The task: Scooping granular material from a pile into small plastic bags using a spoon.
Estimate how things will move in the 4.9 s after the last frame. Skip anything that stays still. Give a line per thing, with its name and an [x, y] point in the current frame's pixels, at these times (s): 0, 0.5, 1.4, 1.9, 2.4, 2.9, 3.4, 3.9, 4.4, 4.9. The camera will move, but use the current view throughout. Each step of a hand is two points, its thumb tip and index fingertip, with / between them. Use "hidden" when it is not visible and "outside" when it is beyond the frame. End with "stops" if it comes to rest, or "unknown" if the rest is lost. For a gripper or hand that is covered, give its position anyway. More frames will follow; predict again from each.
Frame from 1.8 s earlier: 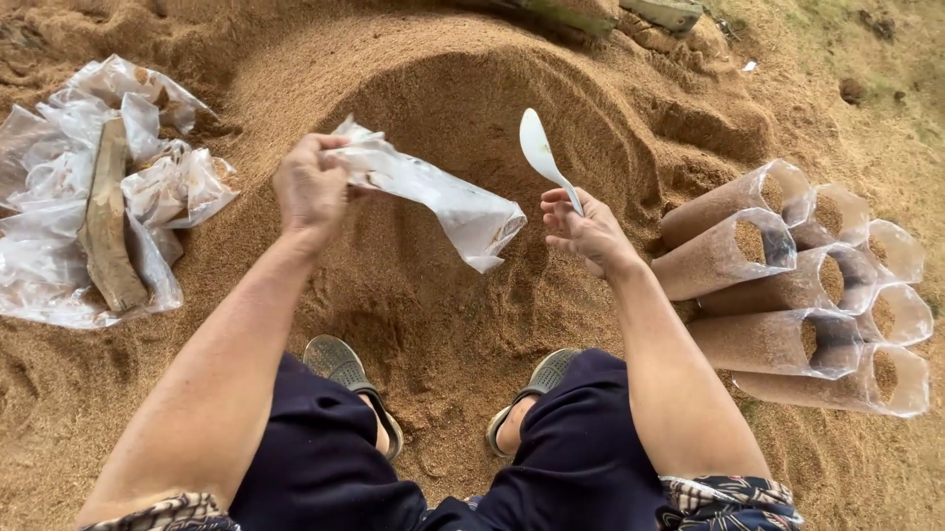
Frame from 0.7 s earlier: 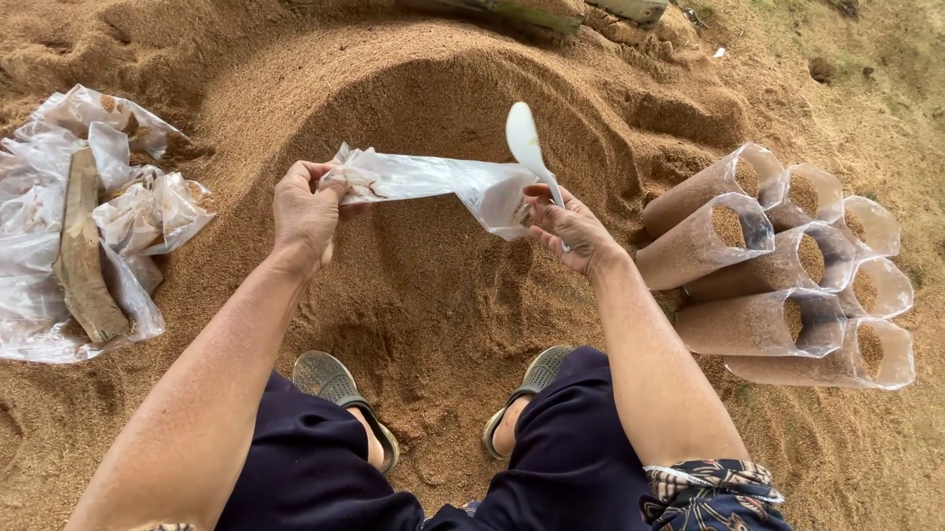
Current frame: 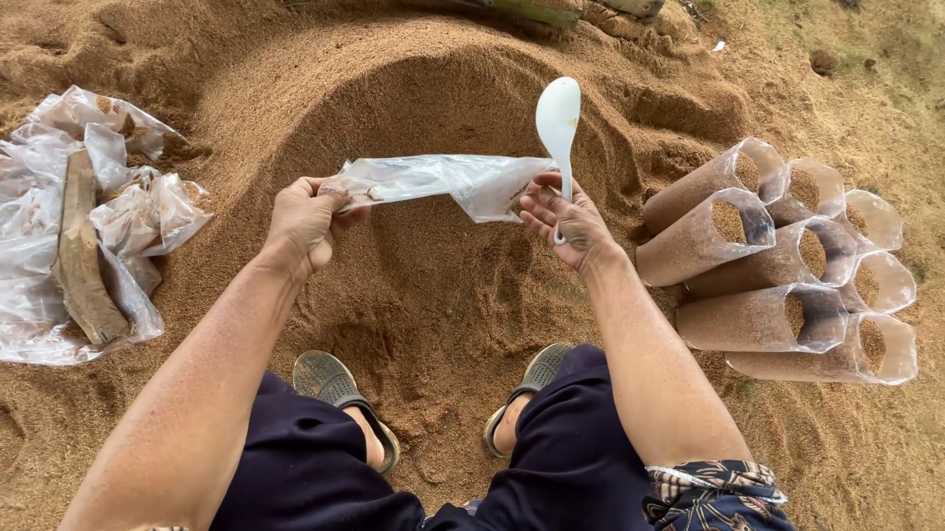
white plastic spoon: [560, 140] [554, 137] [530, 146] [601, 134] [609, 116] [610, 116] [574, 132] [596, 150] [612, 129] [630, 131]
clear plastic bag: [440, 180] [443, 174] [432, 198] [466, 195] [446, 197] [466, 208] [456, 208] [466, 186] [468, 199] [453, 184]
left hand: [344, 191]/[334, 184] [343, 193]/[333, 186] [316, 209]/[322, 219] [361, 174]/[330, 118] [335, 184]/[334, 176] [333, 192]/[351, 182] [345, 171]/[349, 170] [364, 176]/[362, 111] [363, 175]/[346, 163] [339, 162]/[319, 164]
right hand: [545, 183]/[545, 177] [547, 180]/[548, 172] [557, 189]/[539, 172] [588, 186]/[583, 174] [592, 165]/[577, 153] [588, 178]/[580, 172] [572, 190]/[562, 191] [579, 202]/[576, 189] [595, 182]/[584, 176] [594, 191]/[579, 176]

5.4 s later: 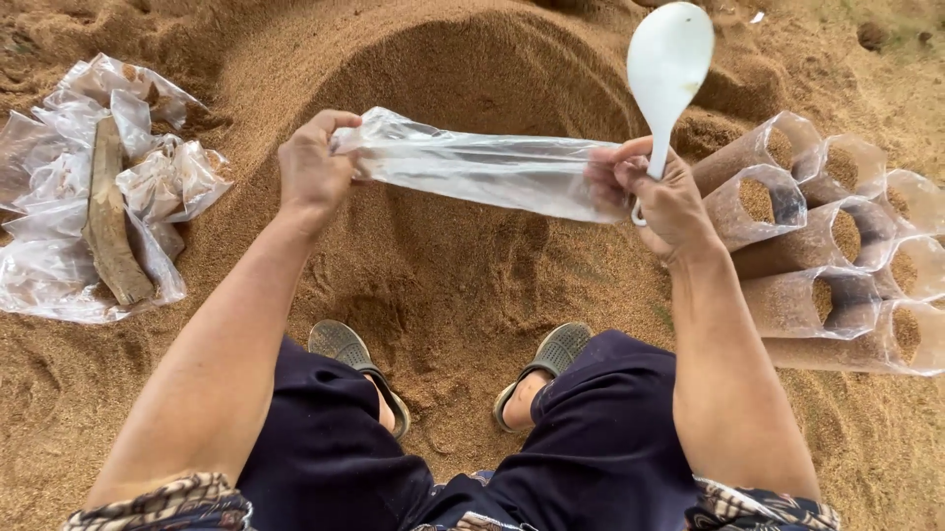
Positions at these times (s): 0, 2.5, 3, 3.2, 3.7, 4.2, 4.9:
white plastic spoon: [664, 96] [467, 192] [449, 227] [455, 202] [463, 205] [501, 257] [503, 261]
clear plastic bag: [480, 168] [524, 220] [516, 249] [499, 225] [529, 242] [553, 273] [506, 278]
left hand: [368, 147]/[363, 127] [395, 129]/[409, 122] [385, 182]/[409, 169] [366, 149]/[387, 128] [392, 193]/[424, 135] [435, 224]/[438, 162] [486, 260]/[486, 256]
right hand: [620, 166]/[620, 156] [554, 205]/[498, 179] [475, 249]/[475, 226] [508, 241]/[496, 207] [564, 224]/[506, 210] [552, 272]/[558, 260] [537, 261]/[534, 264]

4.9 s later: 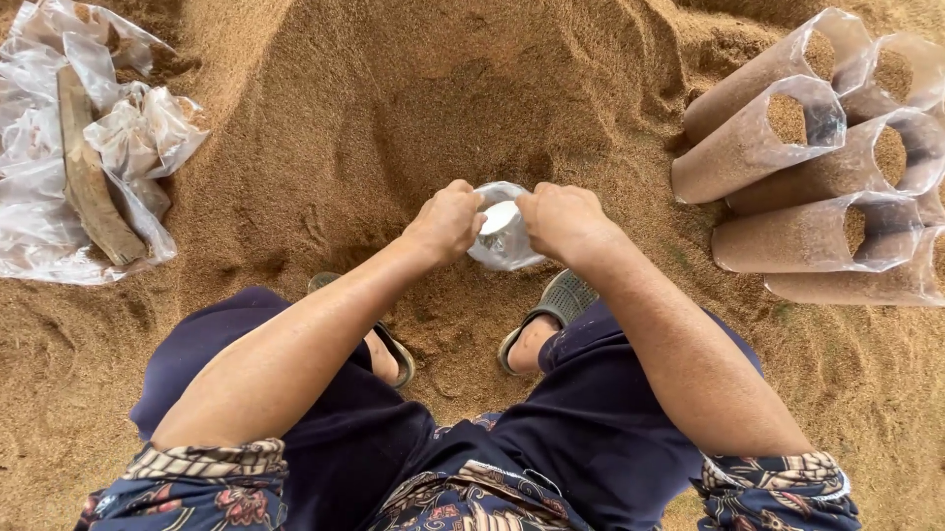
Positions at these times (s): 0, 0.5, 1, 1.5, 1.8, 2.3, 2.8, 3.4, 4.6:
white plastic spoon: [499, 218] [491, 242] [488, 245] [518, 122] [641, 48] [445, 144] [379, 284] [356, 142] [414, 161]
clear plastic bag: [503, 236] [500, 249] [477, 266] [448, 200] [395, 172] [228, 135] [153, 94] [171, 128] [336, 193]
left hand: [481, 218]/[481, 212] [477, 225]/[477, 231] [458, 237]/[463, 239] [414, 181]/[425, 180] [353, 153]/[372, 138] [176, 162]/[163, 96] [134, 162]/[103, 104] [144, 185]/[112, 136] [309, 220]/[304, 189]
right hand: [536, 216]/[533, 220] [522, 249]/[521, 253] [531, 238]/[525, 235] [599, 130]/[583, 145] [683, 92]/[663, 77] [496, 139]/[493, 148] [408, 274]/[409, 281] [397, 147]/[405, 133] [441, 167]/[441, 163]

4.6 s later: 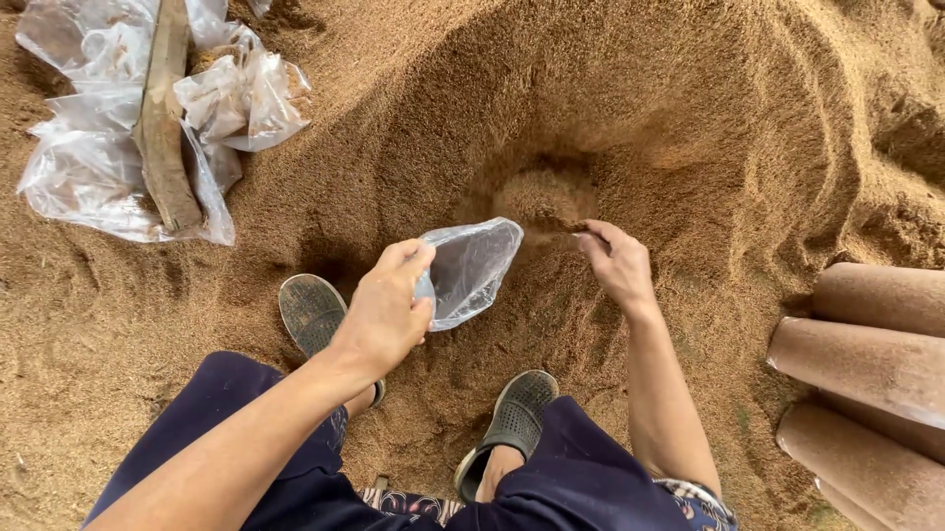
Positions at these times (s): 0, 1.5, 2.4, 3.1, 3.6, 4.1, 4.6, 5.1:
white plastic spoon: [552, 214] [677, 268] [577, 225] [599, 216] [565, 207] [649, 278] [578, 218] [550, 293]
clear plastic bag: [464, 271] [481, 257] [472, 263] [482, 267] [482, 266] [483, 265] [487, 268] [479, 272]
left hand: [423, 300]/[428, 248] [448, 287]/[437, 227] [435, 288]/[426, 233] [443, 295]/[435, 236] [443, 294]/[433, 236] [448, 294]/[438, 236] [450, 296]/[441, 238] [441, 297]/[430, 240]
right hand: [582, 239]/[581, 228] [665, 268]/[690, 261] [592, 270]/[593, 240] [626, 244]/[625, 231] [586, 249]/[591, 230] [633, 281]/[662, 272] [584, 273]/[596, 222] [580, 306]/[572, 293]

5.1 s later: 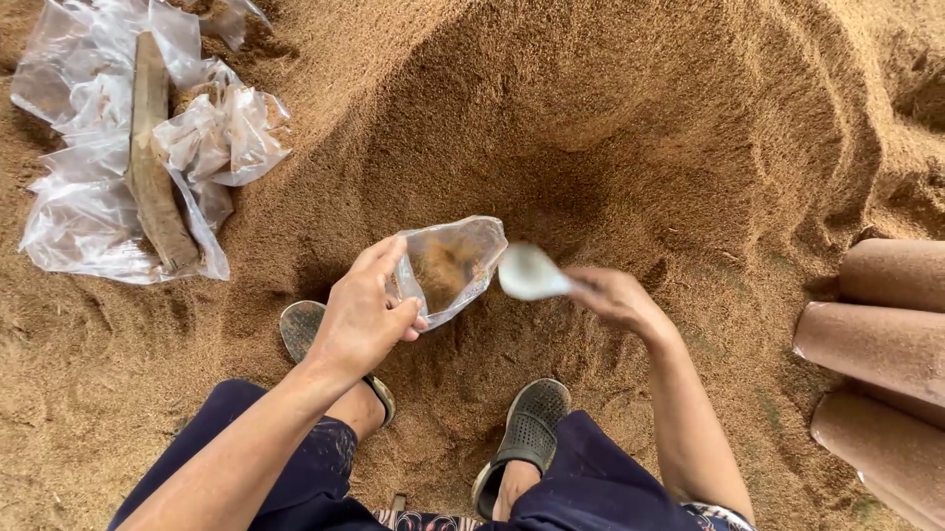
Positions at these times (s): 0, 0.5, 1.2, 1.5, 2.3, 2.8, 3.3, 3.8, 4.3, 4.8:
white plastic spoon: [542, 277] [629, 182] [478, 275] [526, 277] [559, 170] [500, 273] [584, 227] [563, 195] [492, 294] [616, 237]
clear plastic bag: [449, 268] [450, 266] [443, 263] [429, 268] [444, 268] stops
left hand: [409, 299]/[396, 241] [411, 301]/[399, 241] [403, 304]/[390, 239] [385, 300]/[371, 238] [403, 305]/[391, 241] stops
right hand: [574, 289]/[566, 275] [651, 213]/[651, 192] [535, 264]/[515, 271] [562, 282]/[550, 280] [599, 187]/[594, 173] [552, 263]/[531, 263] [609, 234]/[602, 224] [607, 215]/[601, 195] [548, 284]/[525, 281] [648, 254]/[641, 240]

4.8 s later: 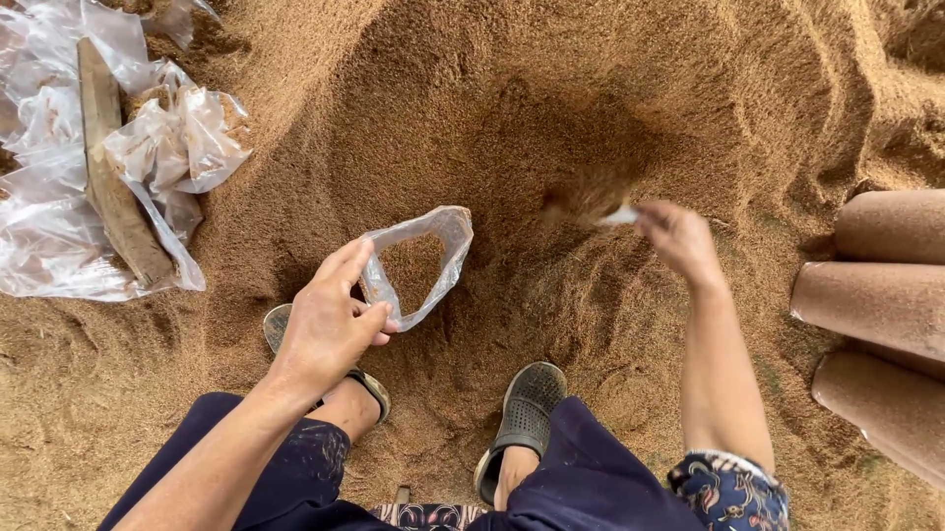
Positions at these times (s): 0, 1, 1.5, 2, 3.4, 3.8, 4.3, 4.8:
white plastic spoon: [605, 212] [484, 241] [539, 208] [528, 180] [569, 149] [463, 215] [693, 230] [601, 169]
right hand: [639, 228]/[632, 214] [536, 239]/[515, 235] [569, 211]/[563, 199] [576, 194]/[563, 177] [610, 173]/[605, 154] [534, 231]/[522, 228] [671, 246]/[689, 239] [594, 221]/[601, 183]

